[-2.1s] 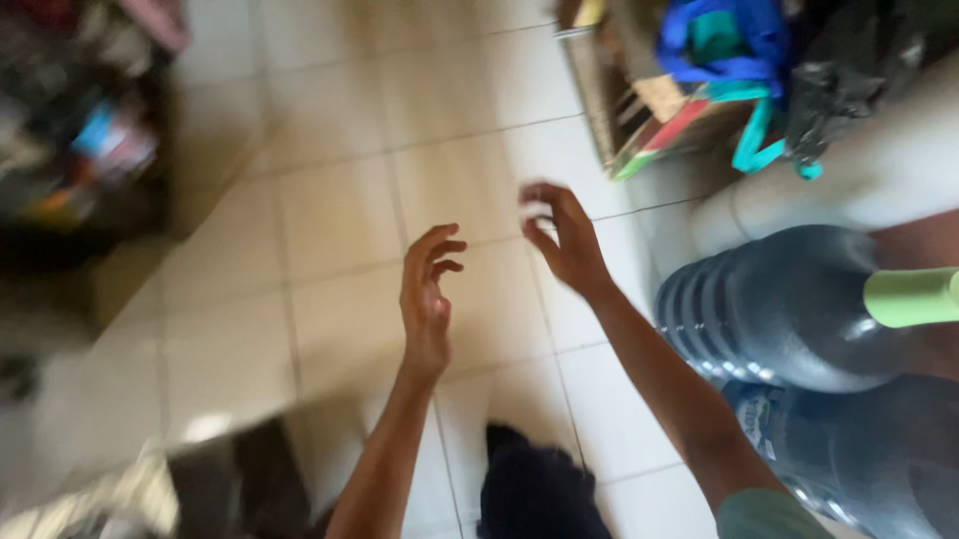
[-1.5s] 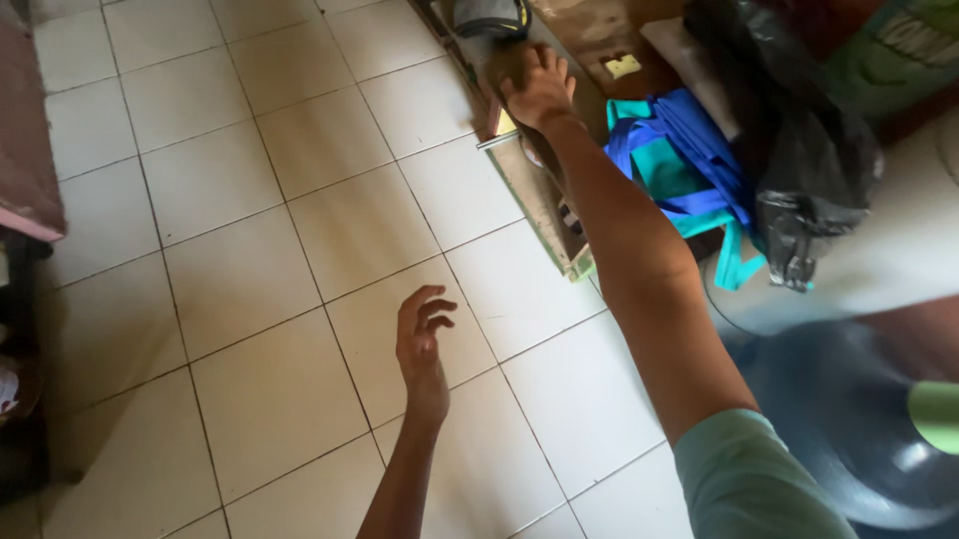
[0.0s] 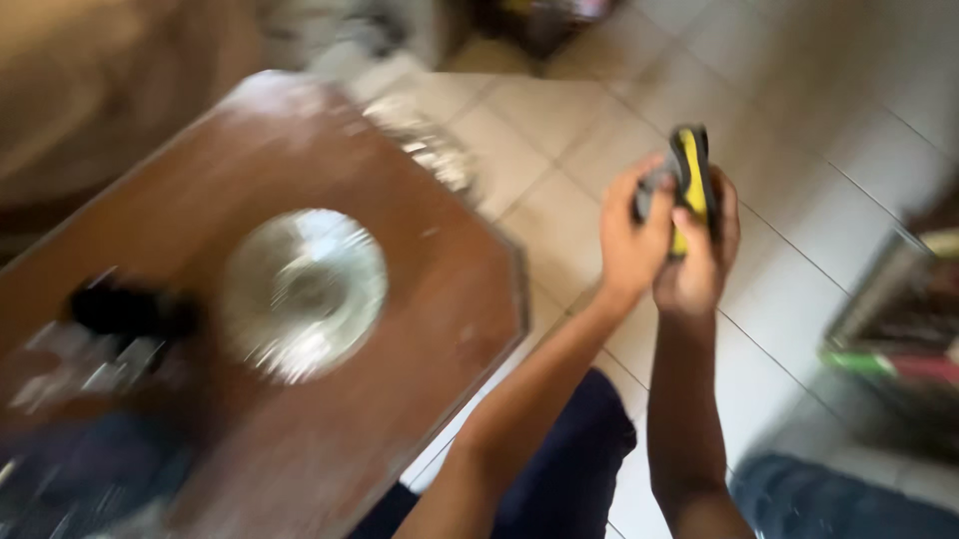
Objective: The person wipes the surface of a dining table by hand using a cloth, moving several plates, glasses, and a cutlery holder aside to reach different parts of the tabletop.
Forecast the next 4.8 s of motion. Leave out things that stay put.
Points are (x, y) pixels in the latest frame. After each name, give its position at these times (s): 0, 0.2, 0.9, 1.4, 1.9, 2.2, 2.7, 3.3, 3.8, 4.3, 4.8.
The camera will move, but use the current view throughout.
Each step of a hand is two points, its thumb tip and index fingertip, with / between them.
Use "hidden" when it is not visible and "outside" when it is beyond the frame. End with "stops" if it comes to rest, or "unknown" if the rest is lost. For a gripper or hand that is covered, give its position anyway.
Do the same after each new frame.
grey and yellow cloth: (683, 189) (566, 289) outside outside outside outside outside outside outside outside (281, 522)
left hand: (658, 191)/(649, 169) (550, 329)/(531, 298) outside outside outside outside outside outside outside outside outside
right hand: (681, 216)/(699, 173) (571, 320)/(572, 268) outside outside outside outside outside outside outside outside outside

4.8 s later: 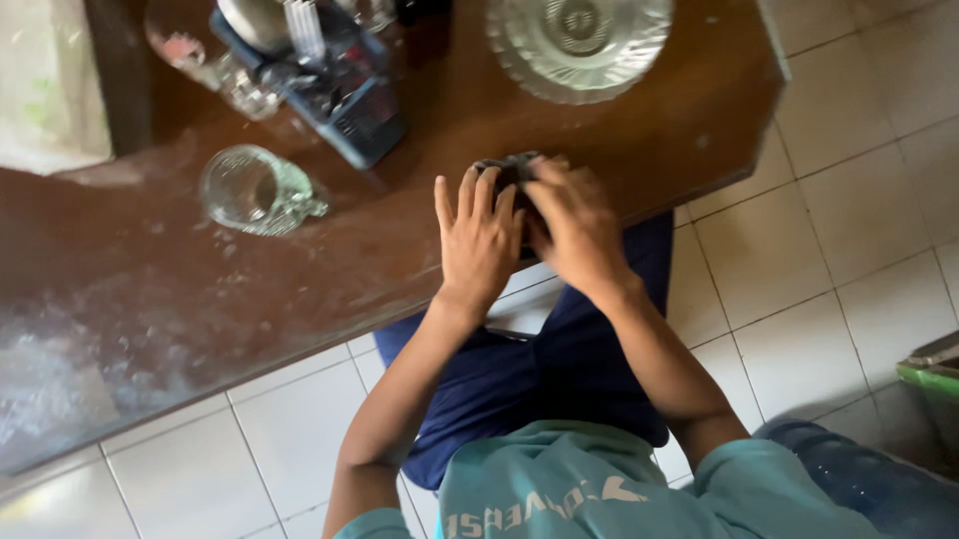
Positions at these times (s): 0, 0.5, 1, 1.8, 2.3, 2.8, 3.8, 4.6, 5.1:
grey and yellow cloth: (511, 187) (509, 152) (505, 179) (501, 179) (500, 182) (501, 179) (500, 177) (502, 196) (495, 193)
left hand: (520, 218)/(507, 186) (504, 187)/(489, 140) (506, 214)/(487, 168) (504, 217)/(485, 171) (503, 218)/(486, 170) (504, 217)/(486, 171) (502, 214)/(485, 169) (505, 233)/(479, 191) (502, 233)/(475, 189)
right hand: (536, 217)/(543, 191) (518, 186)/(513, 142) (516, 210)/(507, 166) (513, 207)/(504, 166) (513, 209)/(505, 167) (515, 207)/(507, 164) (514, 203)/(506, 162) (514, 226)/(508, 183) (511, 221)/(502, 179)

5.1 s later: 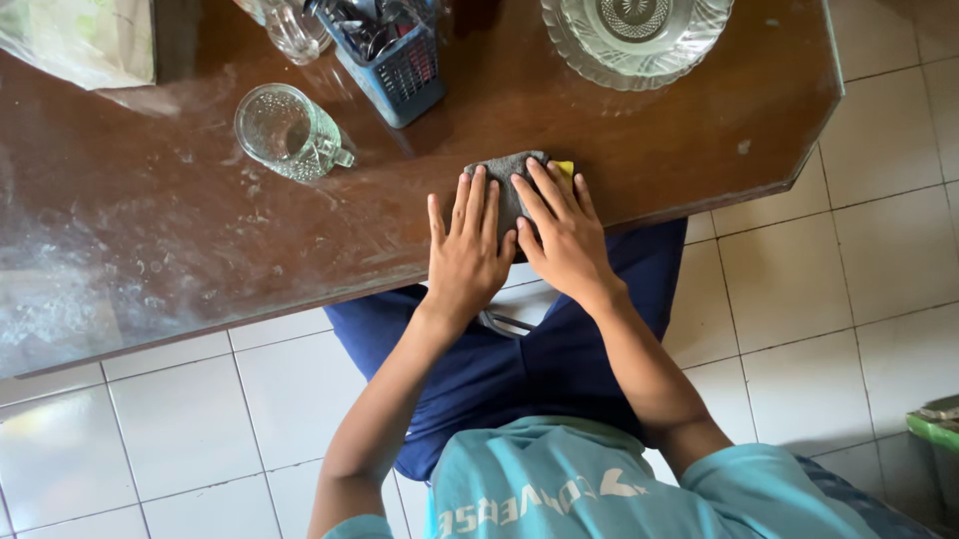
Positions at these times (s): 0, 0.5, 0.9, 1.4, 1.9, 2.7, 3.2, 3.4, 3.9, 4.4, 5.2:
grey and yellow cloth: (508, 187) (513, 196) (510, 191) (512, 193) (514, 187) (515, 154) (512, 155) (514, 156) (524, 152) (517, 138) (472, 178)
left hand: (510, 228)/(489, 181) (513, 233)/(494, 182) (512, 234)/(495, 182) (515, 230)/(496, 179) (515, 224)/(498, 173) (521, 187)/(501, 134) (519, 193)/(499, 140) (519, 193)/(501, 139) (525, 190)/(508, 136) (520, 183)/(503, 129) (462, 203)/(438, 163)
right hand: (521, 217)/(517, 173) (519, 221)/(516, 178) (520, 221)/(517, 179) (523, 220)/(520, 182) (523, 210)/(520, 169) (528, 180)/(527, 136) (527, 190)/(525, 145) (529, 185)/(526, 139) (530, 181)/(533, 134) (529, 172)/(527, 124) (489, 176)/(486, 132)

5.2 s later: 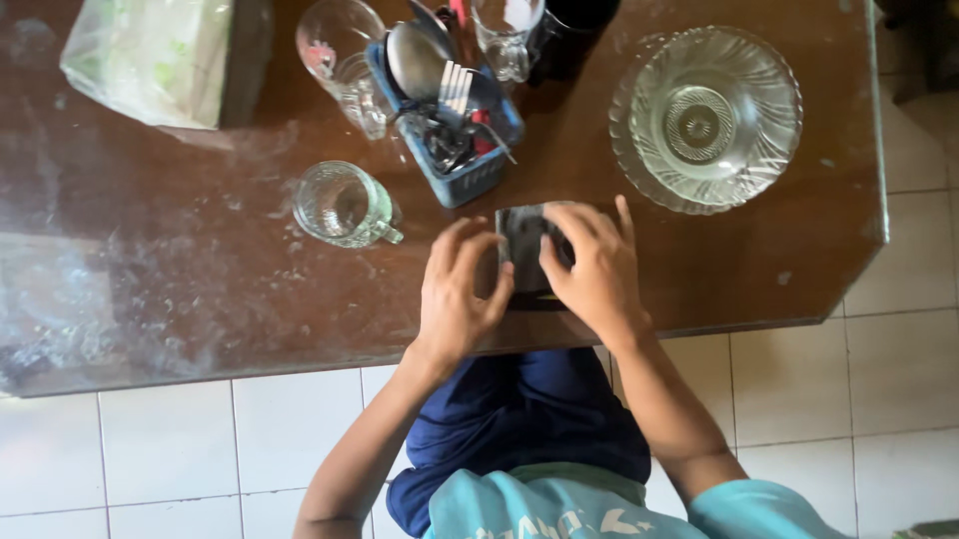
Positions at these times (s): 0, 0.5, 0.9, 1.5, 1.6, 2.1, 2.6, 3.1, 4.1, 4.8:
grey and yellow cloth: (527, 252) (511, 227) (511, 227) (512, 234) (522, 240) (508, 260) stops
glass bowl with beaded centre: (701, 123) (701, 123) (701, 123) (701, 123) (701, 123) (700, 121) (694, 122) (670, 162) (658, 186) (704, 171)
swirl-rimmed glass plate: (698, 129) (698, 129) (698, 129) (698, 129) (698, 129) (691, 128) (683, 130) (660, 169) (640, 194) (658, 207)
scalloped clear glass plate: (695, 132) (695, 132) (695, 132) (695, 132) (695, 132) (685, 131) (677, 131) (654, 170) (634, 196) (649, 207)
left hand: (512, 272)/(495, 231) (492, 243)/(427, 176) (492, 243)/(427, 176) (507, 255)/(455, 200) (535, 271)/(501, 225) (634, 156)/(606, 104) (637, 156)/(617, 104) (619, 196)/(590, 137) (593, 195)/(589, 160) (638, 193)/(635, 152)
right hand: (543, 247)/(546, 207) (493, 208)/(508, 144) (499, 207)/(517, 149) (538, 266)/(541, 221) (559, 276)/(559, 239) (756, 141)/(801, 105) (735, 144)/(793, 98) (709, 189)/(762, 146) (711, 201)/(745, 164) (776, 190)/(808, 156)

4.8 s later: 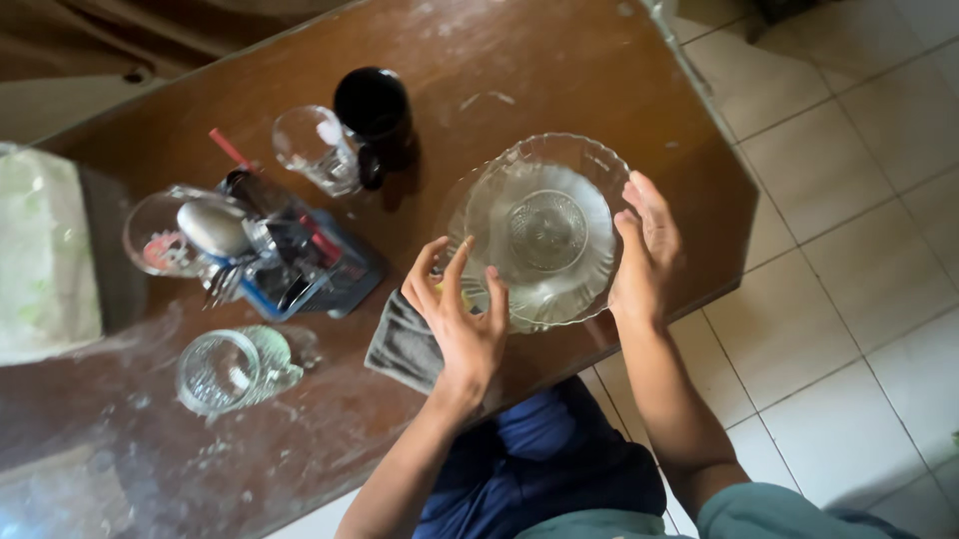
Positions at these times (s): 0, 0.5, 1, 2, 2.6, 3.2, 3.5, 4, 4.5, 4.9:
glass bowl with beaded centre: (545, 229) (588, 121) (642, 77) (667, 72) (676, 65) (676, 65) (675, 66) (662, 74) (643, 79) (643, 79)
left hand: (493, 271)/(472, 240) (549, 168)/(522, 134) (580, 97)/(569, 62) (604, 100)/(594, 53) (605, 102)/(599, 44) (605, 101)/(595, 48) (608, 99)/(595, 62) (592, 134)/(590, 100) (513, 218)/(505, 186) (494, 244)/(452, 202)
right hand: (621, 218)/(635, 179) (649, 110)/(659, 68) (700, 84)/(725, 55) (723, 86)/(756, 54) (733, 79)/(769, 51) (729, 81)/(762, 53) (726, 77)/(759, 56) (719, 78)/(757, 61) (698, 105)/(744, 76) (603, 204)/(608, 180)

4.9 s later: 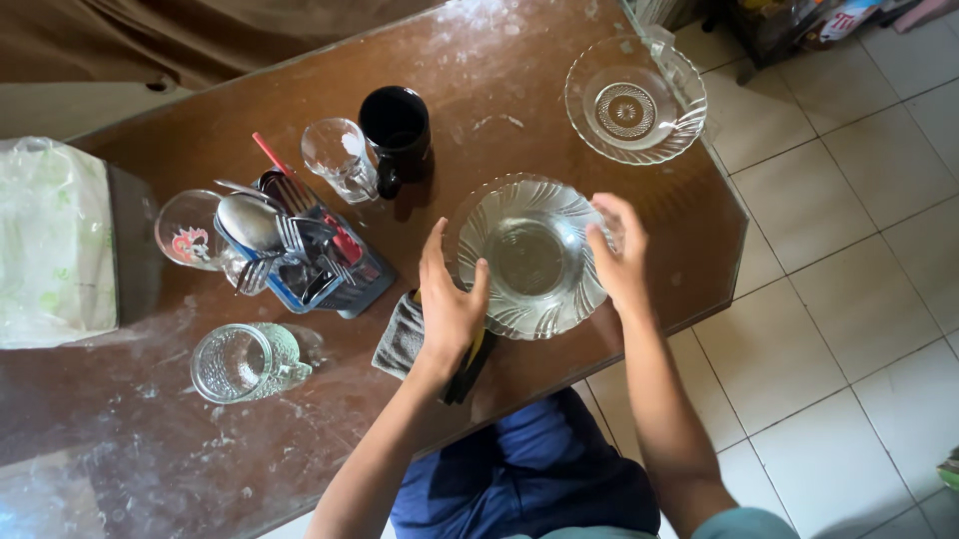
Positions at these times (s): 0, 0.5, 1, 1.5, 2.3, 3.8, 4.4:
swirl-rimmed glass plate: (526, 256) (531, 257) (530, 257) (531, 258) (532, 270) (273, 507) (5, 484)
left hand: (480, 263)/(440, 221) (475, 267)/(448, 229) (477, 269)/(458, 244) (482, 271)/(461, 246) (478, 281)/(456, 263) outside outside
right hand: (589, 225)/(593, 202) (588, 244)/(597, 207) (587, 244)/(594, 207) (589, 243)/(593, 207) (600, 258)/(602, 225) (313, 491)/(295, 432) (43, 481)/(7, 429)

